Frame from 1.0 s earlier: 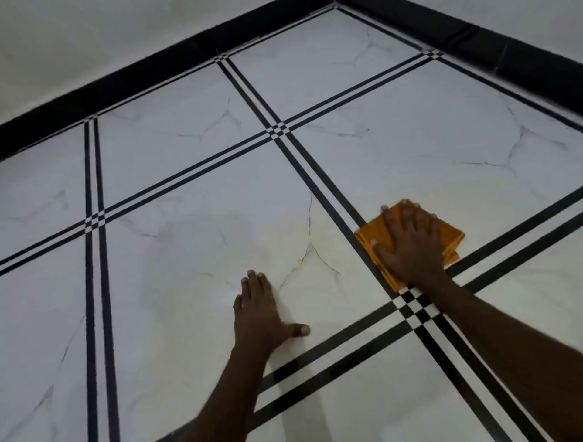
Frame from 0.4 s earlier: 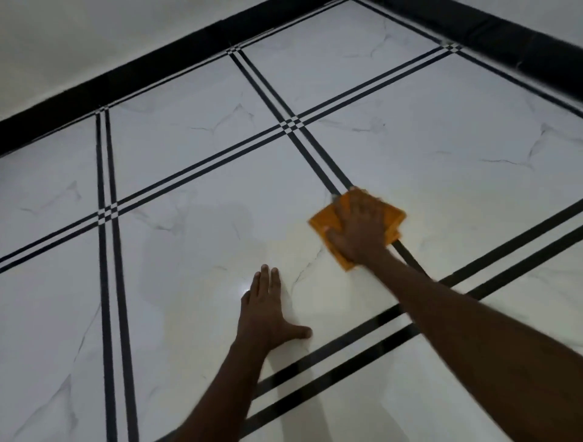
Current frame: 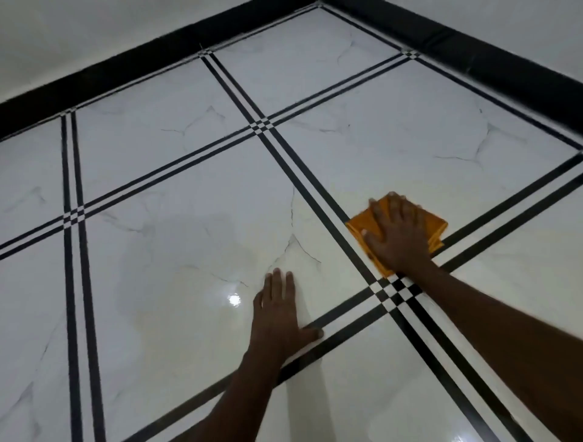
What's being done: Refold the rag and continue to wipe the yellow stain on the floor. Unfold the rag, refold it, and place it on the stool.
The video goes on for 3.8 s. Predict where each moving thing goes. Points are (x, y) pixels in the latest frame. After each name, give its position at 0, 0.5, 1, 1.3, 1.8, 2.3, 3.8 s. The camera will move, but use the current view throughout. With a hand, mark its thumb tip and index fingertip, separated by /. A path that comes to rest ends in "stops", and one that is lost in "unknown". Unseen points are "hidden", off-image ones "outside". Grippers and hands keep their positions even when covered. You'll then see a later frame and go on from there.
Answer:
orange rag: (396, 231) (461, 249) (439, 244) (395, 208) hidden hidden hidden
left hand: (322, 326)/(285, 268) (339, 331)/(298, 272) (317, 334)/(295, 276) (344, 281)/(328, 261) unknown
right hand: (366, 230)/(377, 201) (426, 239)/(440, 212) (409, 232)/(420, 210) (414, 178)/(401, 199) unknown

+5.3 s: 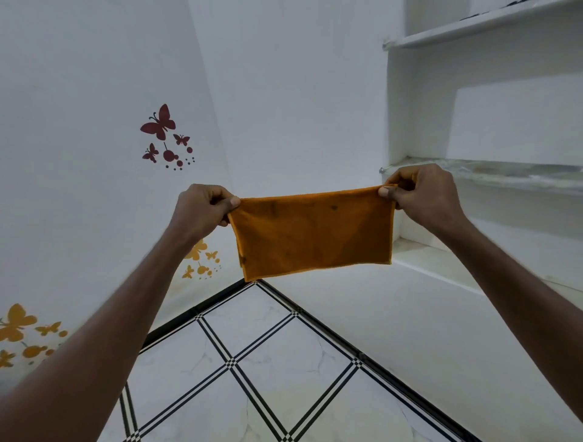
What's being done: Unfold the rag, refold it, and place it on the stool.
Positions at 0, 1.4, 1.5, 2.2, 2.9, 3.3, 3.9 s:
orange rag: (312, 232) (349, 248) (358, 254) hidden hidden hidden hidden
left hand: (236, 197)/(237, 206) (358, 209)/(357, 205) (373, 207)/(371, 203) outside unknown
right hand: (378, 188)/(384, 188) (413, 214)/(396, 232) (417, 227)/(381, 251) unknown

